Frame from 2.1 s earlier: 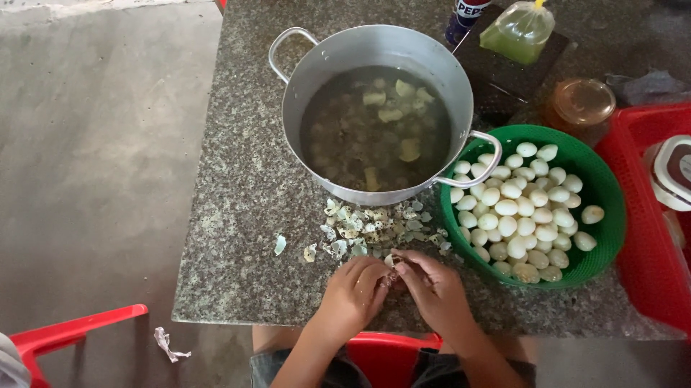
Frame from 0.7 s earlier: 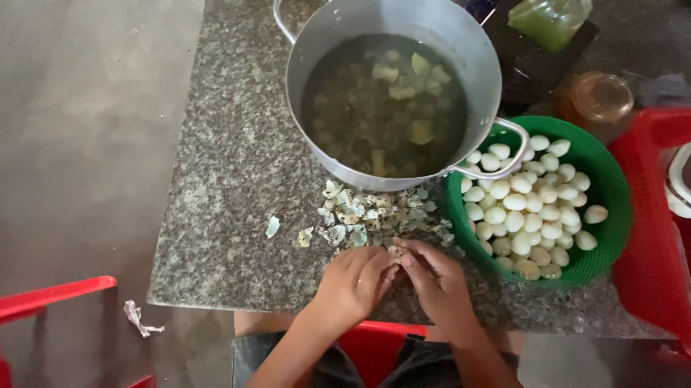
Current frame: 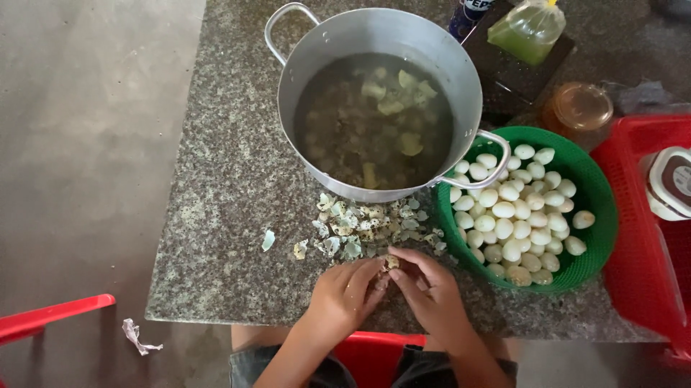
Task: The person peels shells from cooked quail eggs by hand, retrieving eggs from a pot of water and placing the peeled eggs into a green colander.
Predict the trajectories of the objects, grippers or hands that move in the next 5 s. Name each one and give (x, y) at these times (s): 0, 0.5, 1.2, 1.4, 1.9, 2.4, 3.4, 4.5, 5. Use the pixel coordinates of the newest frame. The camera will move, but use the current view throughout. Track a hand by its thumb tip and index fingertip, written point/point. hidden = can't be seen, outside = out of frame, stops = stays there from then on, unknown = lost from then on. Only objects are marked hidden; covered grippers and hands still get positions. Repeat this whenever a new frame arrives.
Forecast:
aluminium pot with two handles: (380, 103) (380, 103) (380, 103) (380, 103) (380, 103) (380, 103) (380, 103) (380, 103) (404, 110)
quail egg: (390, 263) (392, 260) (393, 267) (386, 266) (391, 268) (406, 280) (408, 269) (432, 189) hidden
left hand: (388, 282)/(382, 267) (395, 277)/(384, 264) (388, 280)/(382, 271) (386, 282)/(381, 268) (385, 287)/(387, 279) (375, 283)/(370, 283) (397, 282)/(394, 284) (390, 276)/(377, 257) (418, 190)/(431, 171)
right hand: (394, 272)/(389, 249) (391, 272)/(390, 256) (394, 274)/(389, 253) (393, 275)/(386, 251) (392, 275)/(386, 257) (388, 287)/(394, 280) (411, 270)/(398, 256) (409, 179)/(412, 185) (435, 146)/(441, 146)

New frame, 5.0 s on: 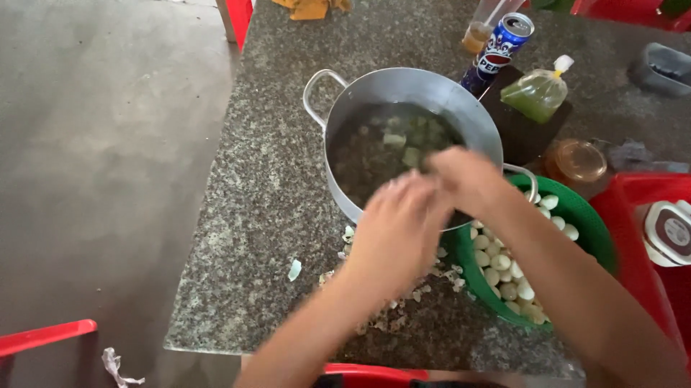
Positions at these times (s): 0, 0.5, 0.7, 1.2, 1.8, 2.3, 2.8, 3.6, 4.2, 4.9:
quail egg: hidden hidden hidden hidden (398, 301) (395, 293) (396, 291) (396, 287) (392, 284) (389, 284)
left hand: (427, 218)/(439, 202) (378, 200)/(393, 191) (400, 187)/(383, 188) (439, 218)/(420, 217) (405, 321)/(401, 299) (394, 308)/(387, 291) (394, 309)/(387, 300) (394, 306)/(387, 296) stops
right hand: (437, 179)/(442, 180) (516, 258)/(538, 242) (516, 256)/(539, 252) (435, 293)/(420, 281) (408, 308)/(396, 280) (400, 302)/(388, 278) (400, 301)/(389, 279) (398, 293)/(386, 294) (398, 287)/(389, 272) (393, 294)/(389, 275)

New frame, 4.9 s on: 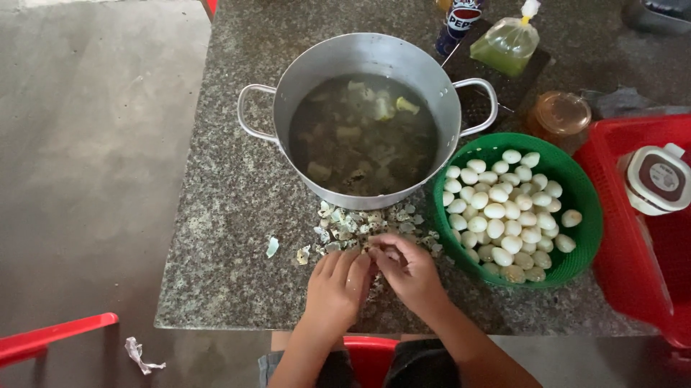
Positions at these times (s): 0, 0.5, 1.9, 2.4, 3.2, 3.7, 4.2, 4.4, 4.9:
left hand: (373, 264)/(367, 257) (363, 260)/(362, 260) (367, 258)/(361, 258) (368, 266)/(360, 260) (362, 264)/(360, 258) (367, 269)/(362, 240) (360, 270)/(362, 269) (360, 267)/(368, 255) (355, 268)/(355, 273)
right hand: (374, 258)/(370, 240) (375, 259)/(370, 241) (371, 257)/(365, 233) (372, 258)/(360, 239) (367, 263)/(363, 243) (367, 263)/(364, 238) (364, 265)/(361, 247) (364, 270)/(362, 246) (364, 275)/(361, 255)

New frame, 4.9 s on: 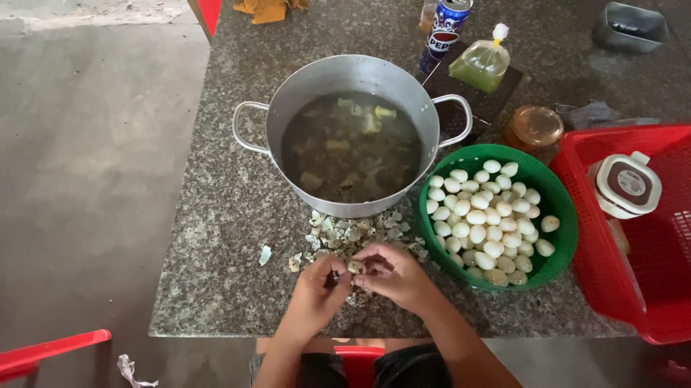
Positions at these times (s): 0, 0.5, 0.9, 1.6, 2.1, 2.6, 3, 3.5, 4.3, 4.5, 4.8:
quail egg: (356, 267) (355, 271) (363, 265) (368, 269) (417, 191) hidden hidden hidden hidden hidden hidden
left hand: (347, 276)/(347, 280) (343, 271)/(347, 259) (362, 277)/(359, 259) (340, 268)/(335, 261) (344, 270)/(344, 260) (363, 269)/(356, 254) (362, 269)/(347, 245) (360, 271)/(345, 254) stops
right hand: (356, 282)/(353, 263) (358, 279)/(349, 258) (365, 271)/(360, 266) (371, 273)/(361, 262) (388, 186)/(381, 187) (416, 171)/(392, 161) (433, 143)/(424, 121) (389, 140)/(410, 150) (363, 176)/(358, 150) (396, 175)/(385, 164) (402, 183)/(375, 152)

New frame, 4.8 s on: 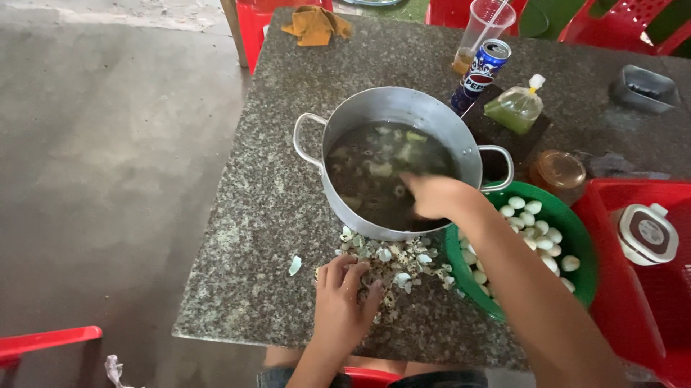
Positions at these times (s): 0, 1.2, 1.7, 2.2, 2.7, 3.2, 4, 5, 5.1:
aluminium pot with two handles: (402, 162) (414, 155) (419, 148) (387, 168) stops
quail egg: hidden (453, 149) (454, 142) (435, 283) (413, 304) (409, 291) (407, 289) (403, 292) (403, 294)
right hand: (426, 206)/(401, 174) (448, 155)/(458, 139) (448, 152)/(457, 136) (441, 289)/(433, 262) (414, 314)/(412, 289) (418, 294)/(414, 289) (412, 296)/(405, 277) (411, 294)/(400, 285) (410, 295)/(399, 287)

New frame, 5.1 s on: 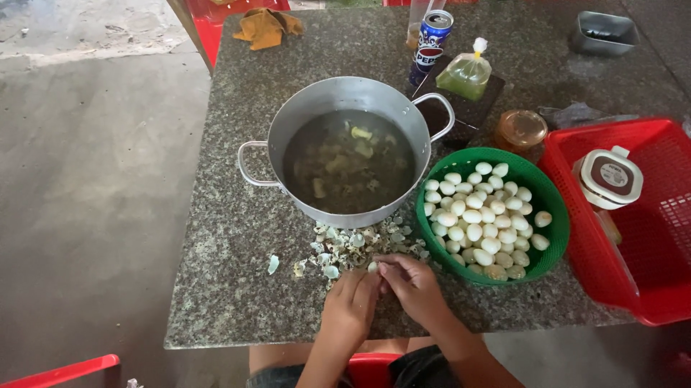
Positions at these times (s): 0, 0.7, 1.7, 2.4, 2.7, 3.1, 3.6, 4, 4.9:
left hand: (379, 284)/(375, 277) (379, 288)/(377, 281) (381, 288)/(373, 283) (378, 287)/(372, 277) (377, 288)/(374, 282) (374, 287)/(367, 276) (371, 291)/(366, 287) (371, 289)/(364, 287) (373, 294)/(365, 293)
right hand: (381, 267)/(372, 262) (382, 266)/(372, 263) (378, 272)/(372, 263) (377, 274)/(369, 263) (377, 271)/(367, 265) (380, 266)/(367, 263) (371, 281)/(360, 262) (374, 276)/(359, 263) (378, 273)/(368, 265)

